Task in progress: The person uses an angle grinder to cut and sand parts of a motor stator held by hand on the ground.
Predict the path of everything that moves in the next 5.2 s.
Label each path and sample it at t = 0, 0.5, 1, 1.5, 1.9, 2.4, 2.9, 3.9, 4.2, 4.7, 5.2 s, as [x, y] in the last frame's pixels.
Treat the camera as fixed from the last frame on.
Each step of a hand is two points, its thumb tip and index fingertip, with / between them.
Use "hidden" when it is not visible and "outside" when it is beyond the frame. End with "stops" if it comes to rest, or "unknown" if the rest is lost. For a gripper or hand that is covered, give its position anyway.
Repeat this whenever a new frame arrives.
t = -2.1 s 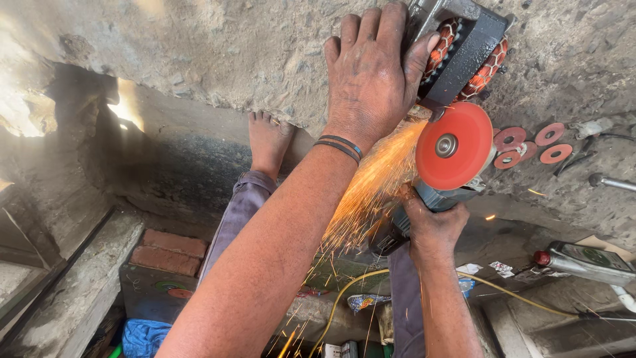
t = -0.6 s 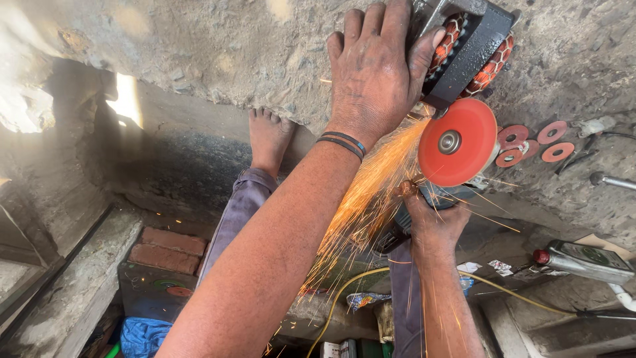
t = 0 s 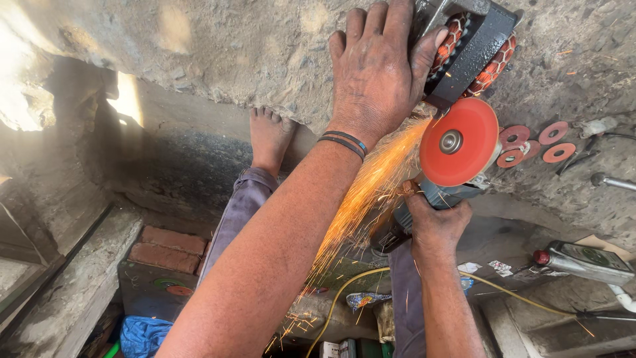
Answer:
motor stator with copper windings: [462, 46] [463, 46] [461, 45] [462, 45] [459, 45] [460, 45] [460, 49] [461, 47] [461, 47] [466, 51] [448, 57]
left hand: [440, 37]/outside [440, 36]/outside [437, 35]/outside [438, 36]/outside [437, 35]/outside [438, 35]/[413, 2] [440, 39]/outside [442, 34]/[416, 6] [442, 33]/[414, 8] [447, 35]/[420, 14] [382, 113]/[362, 95]
right hand: [406, 186]/[426, 177] [410, 185]/[428, 174] [407, 184]/[421, 177] [407, 185]/[426, 175] [407, 185]/[427, 172] [408, 182]/[431, 169] [409, 184]/[433, 170] [404, 186]/[421, 173] [403, 185]/[424, 171] [402, 189]/[419, 179] [404, 192]/[416, 188]

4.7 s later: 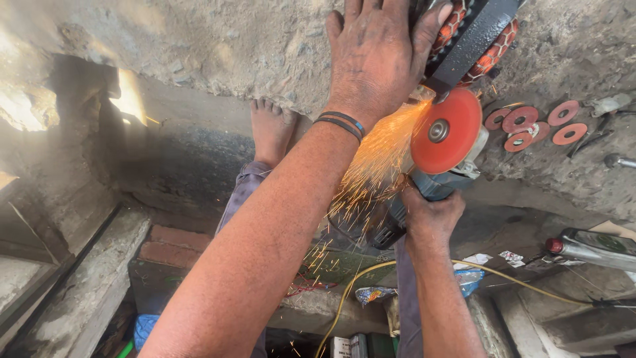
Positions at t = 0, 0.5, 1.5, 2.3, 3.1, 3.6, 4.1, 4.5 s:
angle grinder with red disc: [433, 172] [439, 178] [432, 178] [429, 173] [423, 174] [422, 174] [425, 176] [424, 184]
motor stator with copper windings: [463, 32] [448, 38] stops
left hand: [441, 15]/outside [375, 102]/[354, 84] [401, 249]/[369, 217] [284, 107]/[277, 99] [283, 106]/[277, 100] [285, 108]/[276, 100] [287, 106]/[278, 100] [285, 110]/[274, 105]

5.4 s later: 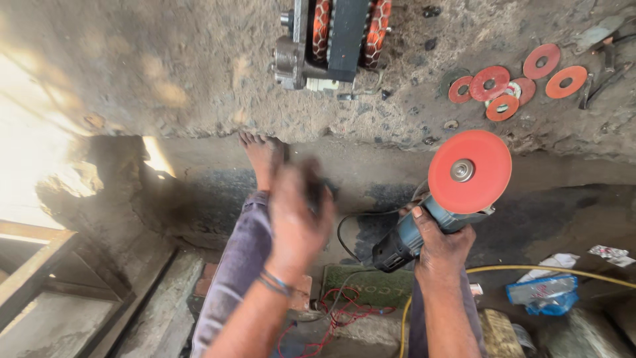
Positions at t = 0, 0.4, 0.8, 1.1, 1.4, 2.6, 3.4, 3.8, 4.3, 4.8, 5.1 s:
angle grinder with red disc: [447, 206] [448, 205] [446, 202] [445, 200] [439, 202] [434, 191] [406, 162] [401, 148] [401, 146] [401, 140] [399, 137]
motor stator with copper windings: [334, 35] [329, 28] [331, 30] [345, 23] outside outside outside outside stops
left hand: [322, 193]/[312, 162] [302, 85]/outside [302, 73]/[289, 1] [322, 70]/[304, 5] outside outside outside outside outside outside outside
right hand: [415, 210]/[431, 194] [416, 208]/[432, 192] [413, 207]/[430, 189] [412, 207]/[427, 189] [412, 205]/[424, 190] [406, 198]/[418, 180] [375, 175]/[387, 162] [371, 163]/[380, 152] [373, 159]/[391, 140] [372, 155]/[389, 141] [369, 153]/[381, 142]

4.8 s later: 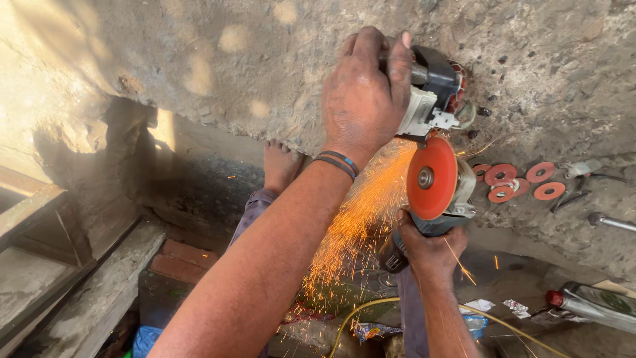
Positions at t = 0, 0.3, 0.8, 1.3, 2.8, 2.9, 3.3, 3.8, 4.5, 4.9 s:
left hand: [406, 40]/[385, 53] [407, 39]/[384, 49] [408, 39]/[385, 52] [407, 38]/[385, 48] [413, 40]/[386, 32] [413, 40]/[387, 32] [413, 41]/[389, 36] [413, 41]/[391, 40] [411, 41]/[389, 40] [414, 42]/[390, 46]

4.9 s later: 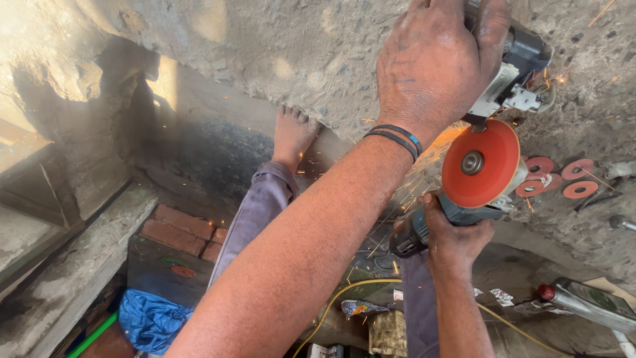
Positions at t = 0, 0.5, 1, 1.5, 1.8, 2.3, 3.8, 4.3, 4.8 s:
angle grinder with red disc: [466, 195] [468, 194] [469, 194] [468, 193] [469, 193] [473, 192] [472, 192] [470, 191] [436, 192]
left hand: [502, 8]/[464, 11] [505, 3]/[468, 18] [505, 4]/[466, 25] [504, 6]/[467, 24] [504, 6]/[467, 24] [505, 8]/[468, 22] [506, 4]/[473, 23] [507, 4]/[475, 15] [512, 0]/[481, 12]
right hand: [427, 197]/[438, 192] [428, 196]/[441, 191] [429, 196]/[443, 188] [428, 196]/[439, 190] [426, 195]/[438, 189] [432, 193]/[451, 185] [430, 194]/[455, 184] [430, 191]/[448, 182] [411, 199]/[432, 187]

